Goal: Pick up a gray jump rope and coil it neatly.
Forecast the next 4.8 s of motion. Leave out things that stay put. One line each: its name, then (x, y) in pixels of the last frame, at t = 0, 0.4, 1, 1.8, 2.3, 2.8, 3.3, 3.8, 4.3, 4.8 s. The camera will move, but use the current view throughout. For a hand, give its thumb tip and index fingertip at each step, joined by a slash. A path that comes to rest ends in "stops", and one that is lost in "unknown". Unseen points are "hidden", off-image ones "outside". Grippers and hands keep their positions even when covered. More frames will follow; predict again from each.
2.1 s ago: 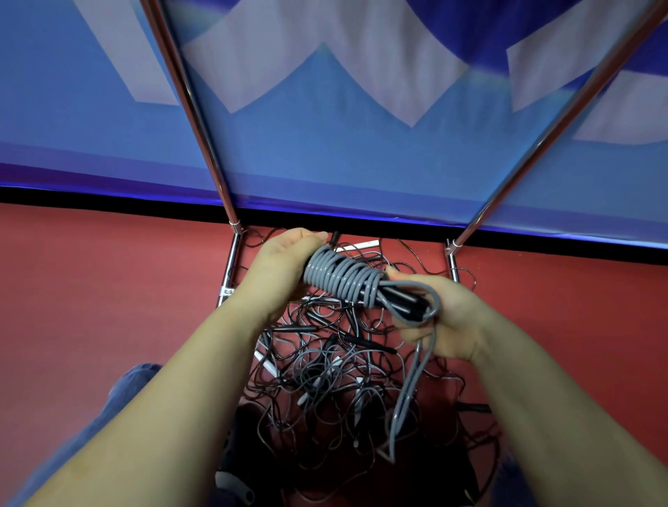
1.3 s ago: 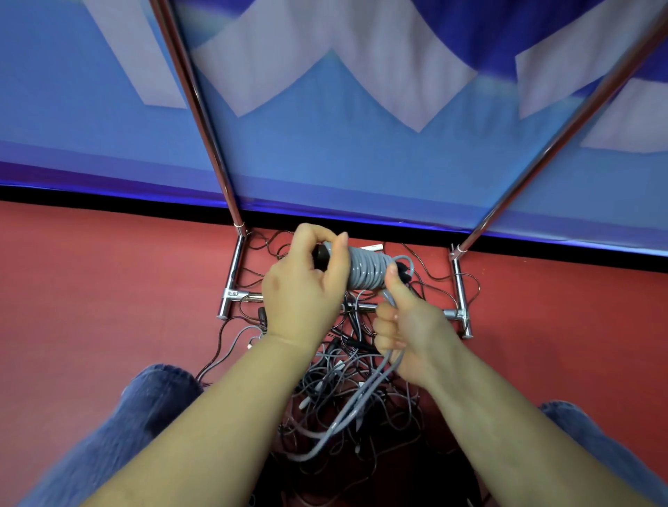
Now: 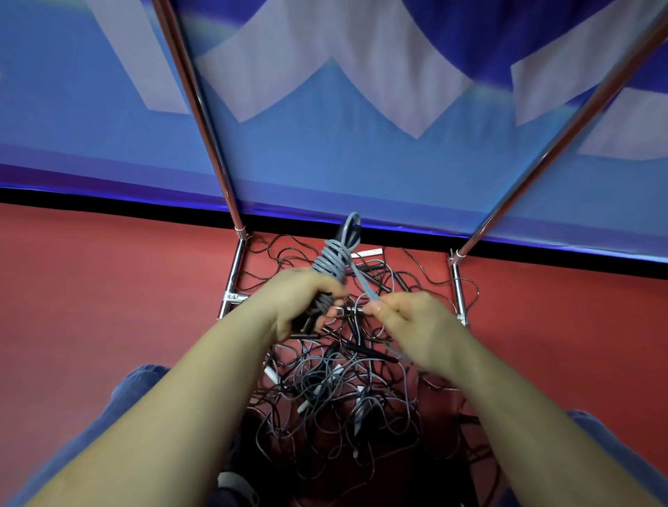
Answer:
gray jump rope with black handles: (332, 267) (347, 325) (384, 346) (339, 282) (377, 333) (353, 290) (349, 322) (371, 369) (375, 299) (381, 297)
left hand: (349, 300)/(344, 294) (331, 347)/(336, 326) (365, 361)/(384, 341) (334, 318)/(333, 308) (364, 385)/(386, 366) (365, 326)/(358, 324) (351, 355)/(344, 359) unknown
right hand: (369, 298)/(367, 322) (356, 311)/(374, 329) (381, 313)/(397, 348) (374, 304)/(395, 321) (400, 292)/(394, 309) (381, 291)/(378, 311) (368, 313)/(382, 317) (381, 340)/(395, 346) (400, 256)/(367, 263) (421, 248)/(387, 266)

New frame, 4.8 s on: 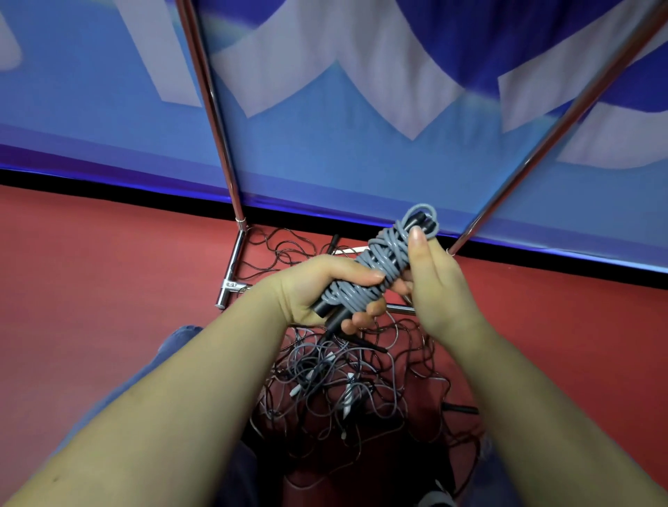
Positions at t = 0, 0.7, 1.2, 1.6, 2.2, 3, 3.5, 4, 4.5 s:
gray jump rope with black handles: (374, 269) (371, 332) (391, 288) (364, 312) (366, 311) (356, 329) (373, 319) (374, 328) (367, 310)
left hand: (390, 289)/(408, 300) (425, 351)/(415, 299) (414, 264)/(418, 245) (401, 284)/(410, 285) (412, 308)/(406, 304) (399, 339)/(396, 323) (414, 345)/(386, 322) (405, 343)/(396, 321) (406, 281)/(407, 285)
right hand: (409, 227)/(380, 245) (393, 285)/(398, 326) (418, 231)/(399, 270) (407, 275)/(400, 254) (406, 274)/(397, 281) (396, 304)/(399, 297) (377, 309)/(411, 319) (381, 330)/(417, 338) (405, 278)/(392, 271)

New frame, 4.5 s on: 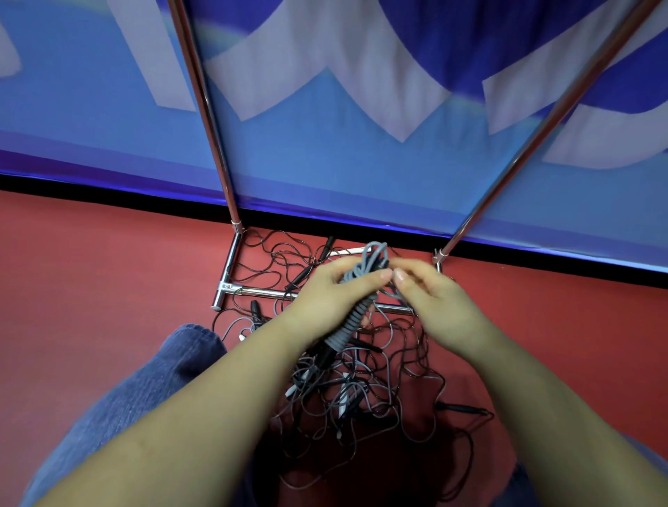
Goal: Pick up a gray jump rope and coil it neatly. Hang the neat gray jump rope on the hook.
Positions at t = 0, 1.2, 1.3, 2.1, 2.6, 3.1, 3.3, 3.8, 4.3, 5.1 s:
gray jump rope with black handles: (355, 305) (379, 304) (378, 303) (374, 268) (373, 263) (405, 289) (406, 319) (543, 246) hidden outside
left hand: (391, 276)/(392, 280) (384, 247)/(402, 275) (381, 247)/(398, 274) (403, 272)/(391, 270) (405, 266)/(385, 260) (441, 303)/(432, 270) (457, 353)/(447, 341) unknown
right hand: (391, 274)/(379, 267) (403, 245)/(404, 251) (401, 247)/(396, 247) (401, 266)/(406, 248) (397, 256)/(396, 249) (432, 248)/(423, 256) (439, 250)/(437, 268) unknown

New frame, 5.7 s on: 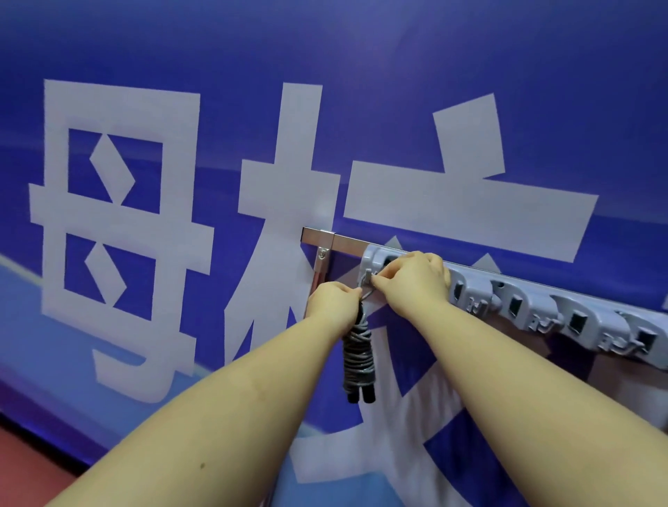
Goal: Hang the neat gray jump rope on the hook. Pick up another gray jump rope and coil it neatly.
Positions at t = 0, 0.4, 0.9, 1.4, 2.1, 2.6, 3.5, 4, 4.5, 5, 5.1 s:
left hand: (358, 287)/(358, 306) (364, 310)/(361, 283) (446, 496)/(437, 402) outside/(417, 451) outside outside outside outside outside outside outside
right hand: (373, 268)/(378, 273) (386, 325)/(386, 286) outside/(488, 420) outside/(461, 463) outside outside outside outside outside outside outside

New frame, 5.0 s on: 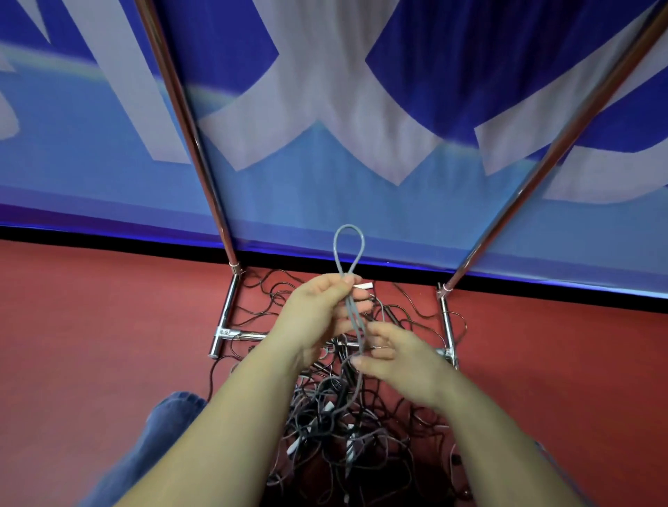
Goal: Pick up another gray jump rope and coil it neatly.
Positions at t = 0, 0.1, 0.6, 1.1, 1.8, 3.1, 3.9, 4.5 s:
gray jump rope with black handles: (354, 308) (355, 308) (388, 314) (345, 311) (354, 302) (362, 315) (343, 314) (375, 302)
left hand: (352, 277)/(363, 280) (353, 274)/(363, 275) (371, 308)/(386, 336) (342, 289)/(358, 295) (333, 273)/(355, 294) (344, 290)/(363, 319) (332, 287)/(346, 286) (356, 317)/(363, 334)
right hand: (347, 360)/(347, 334) (341, 354)/(342, 345) (411, 288)/(399, 290) (347, 385)/(340, 364) (383, 302)/(375, 304) (377, 299)/(366, 301) (333, 344)/(336, 350) (412, 280)/(398, 277)

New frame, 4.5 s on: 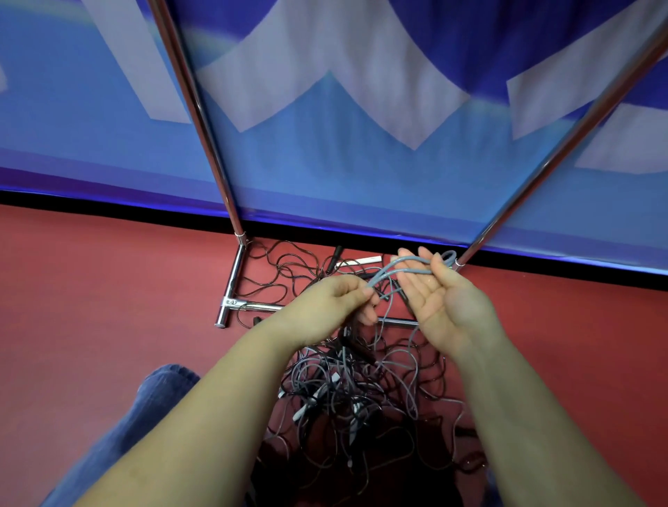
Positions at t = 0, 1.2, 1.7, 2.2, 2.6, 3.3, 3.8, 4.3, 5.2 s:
gray jump rope with black handles: (388, 274) (390, 282) (324, 263) (366, 272) (364, 265) (364, 268) (365, 272) (349, 265) (332, 285)
left hand: (367, 290)/(374, 308) (387, 295)/(366, 317) (337, 226)/(335, 249) (359, 280)/(363, 291) (358, 288)/(362, 281) (365, 301)/(367, 295) (371, 294)/(376, 283) (353, 263)/(353, 261) (342, 254)/(345, 260)
right hand: (429, 252)/(414, 247) (421, 253)/(403, 252) (345, 311)/(342, 319) (408, 262)/(396, 258) (413, 259)/(400, 248) (385, 272)/(379, 275) (413, 251)/(404, 255) (369, 315)/(359, 288) (340, 322)/(332, 325)

